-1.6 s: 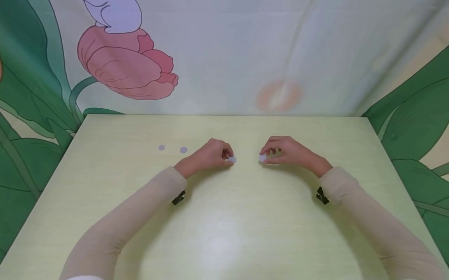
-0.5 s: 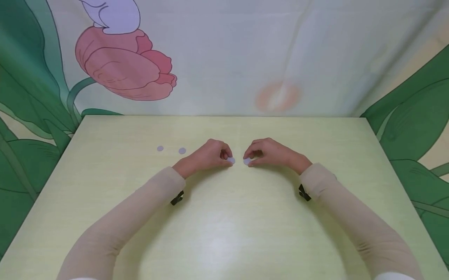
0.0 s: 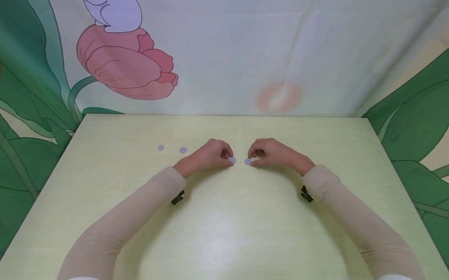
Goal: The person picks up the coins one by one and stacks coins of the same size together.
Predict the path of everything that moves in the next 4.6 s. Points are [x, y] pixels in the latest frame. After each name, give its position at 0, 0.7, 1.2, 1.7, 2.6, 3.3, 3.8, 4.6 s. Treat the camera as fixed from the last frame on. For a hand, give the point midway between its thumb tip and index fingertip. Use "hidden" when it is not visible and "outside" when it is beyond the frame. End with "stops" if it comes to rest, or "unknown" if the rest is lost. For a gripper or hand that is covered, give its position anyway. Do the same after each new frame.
left hand: [227, 159] [227, 159] [223, 153] [185, 150] [184, 150] [182, 151] [182, 152] [189, 152]

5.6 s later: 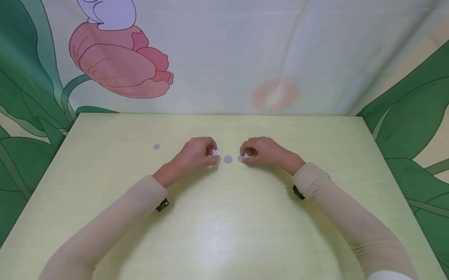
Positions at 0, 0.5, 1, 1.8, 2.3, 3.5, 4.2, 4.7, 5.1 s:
medium silver coin: [216, 152] [227, 148] [236, 155] [237, 155] [236, 153] [238, 156] stops
left hand: [212, 153] [222, 149] [228, 154] [229, 154] [228, 153] [231, 155] stops
right hand: [236, 157] [236, 156] [237, 157] [237, 157] [237, 156] [237, 156] [238, 156] [248, 147] [262, 149]

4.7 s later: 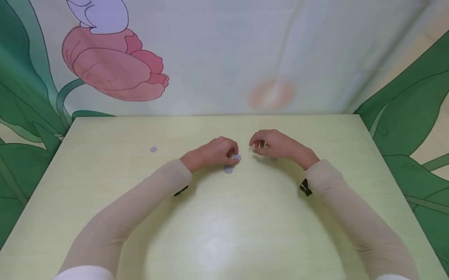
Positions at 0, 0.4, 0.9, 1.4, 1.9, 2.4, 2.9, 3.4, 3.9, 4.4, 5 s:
small silver coin: [274, 159] [274, 159] [274, 159] [274, 159] [274, 158] [272, 159] [270, 158] [265, 158] [259, 164] [253, 166] [250, 168]
right hand: [245, 148] [260, 149] [266, 155] [265, 158] [265, 157] [264, 157] [261, 157] [257, 158] [252, 162] [246, 164] [243, 165]

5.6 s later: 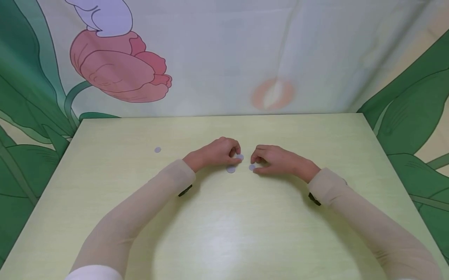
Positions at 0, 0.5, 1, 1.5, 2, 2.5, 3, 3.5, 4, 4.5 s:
left hand: [233, 156] [233, 155] [213, 149] [165, 140] [153, 144] [160, 146] [161, 148] stops

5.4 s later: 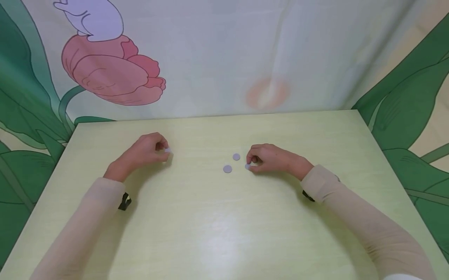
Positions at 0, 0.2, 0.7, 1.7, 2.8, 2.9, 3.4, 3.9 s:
small silver coin: [168, 150] [172, 150] [183, 152] [213, 157] [244, 163] [245, 164] stops
left hand: [169, 151] [173, 150] [182, 153] [209, 157] [235, 161] [236, 162] stops

